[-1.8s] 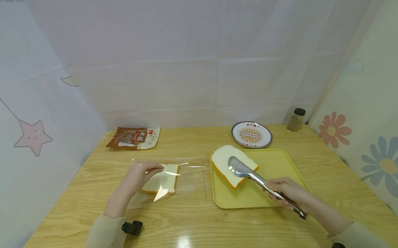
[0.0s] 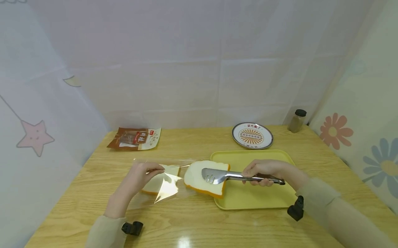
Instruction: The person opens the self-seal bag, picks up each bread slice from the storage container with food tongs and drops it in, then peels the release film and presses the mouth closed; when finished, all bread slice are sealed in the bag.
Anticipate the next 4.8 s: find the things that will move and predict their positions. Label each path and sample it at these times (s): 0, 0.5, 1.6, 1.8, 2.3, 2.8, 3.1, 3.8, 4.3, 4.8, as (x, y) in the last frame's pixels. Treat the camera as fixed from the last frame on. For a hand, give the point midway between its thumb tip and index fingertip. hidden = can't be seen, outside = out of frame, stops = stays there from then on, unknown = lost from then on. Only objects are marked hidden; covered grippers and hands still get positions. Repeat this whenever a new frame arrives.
metal food tongs: (240, 177) (233, 177) (216, 175) (215, 175) (207, 176) (204, 176) (198, 176) (190, 175) (192, 173) (202, 172)
white bread slice with orange crust: (206, 178) (200, 179) (184, 178) (183, 178) (176, 180) (173, 179) (168, 180) (162, 179) stops
right hand: (239, 181) (232, 180) (214, 178) (214, 178) (207, 180) (203, 179) (198, 179) (188, 177) (190, 176) (200, 174)

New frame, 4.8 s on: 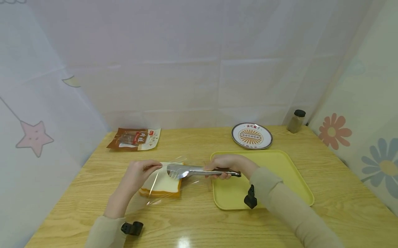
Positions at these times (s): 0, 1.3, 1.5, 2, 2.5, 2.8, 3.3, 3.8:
metal food tongs: (202, 172) (230, 172) (237, 173) (261, 171) (287, 170) (302, 167) (326, 170) (336, 177)
right hand: (200, 174) (228, 176) (234, 176) (257, 175) (284, 174) (297, 171) (322, 174) (333, 181)

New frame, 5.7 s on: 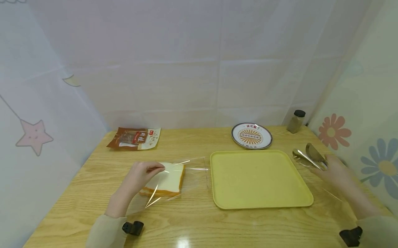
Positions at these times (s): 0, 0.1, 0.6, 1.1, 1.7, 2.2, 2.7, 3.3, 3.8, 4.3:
metal food tongs: (323, 167) (329, 174) stops
left hand: (159, 170) (159, 170) (159, 169) (159, 169) (158, 169) (160, 170) (161, 171) (165, 173) (175, 158) (187, 159)
right hand: (311, 162) (301, 161) (254, 167) (224, 181) (196, 194) (191, 189) stops

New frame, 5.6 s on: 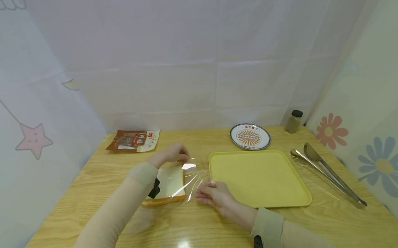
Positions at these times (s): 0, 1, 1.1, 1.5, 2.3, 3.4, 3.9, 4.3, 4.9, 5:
white bread slice with orange crust: (167, 184) (180, 159) (178, 156) (179, 159) (180, 170) (177, 175) stops
white bread slice with orange crust: (164, 203) (174, 143) (173, 141) (172, 140) (173, 152) (171, 161) stops
clear self-seal plastic bag: (175, 182) (180, 148) (179, 145) (178, 145) (178, 157) stops
left hand: (183, 159) (144, 128) (142, 126) (144, 120) (135, 136) (136, 144) stops
right hand: (193, 187) (204, 132) (203, 128) (196, 119) (202, 130) (198, 139) stops

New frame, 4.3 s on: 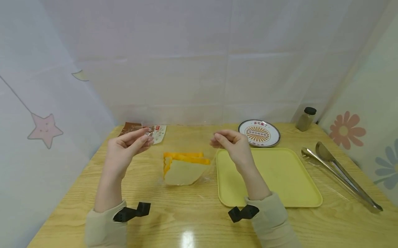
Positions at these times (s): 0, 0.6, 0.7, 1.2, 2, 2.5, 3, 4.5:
right hand: (209, 135) (210, 134) (210, 134) (209, 130) (210, 130) (203, 111) (167, 120) unknown

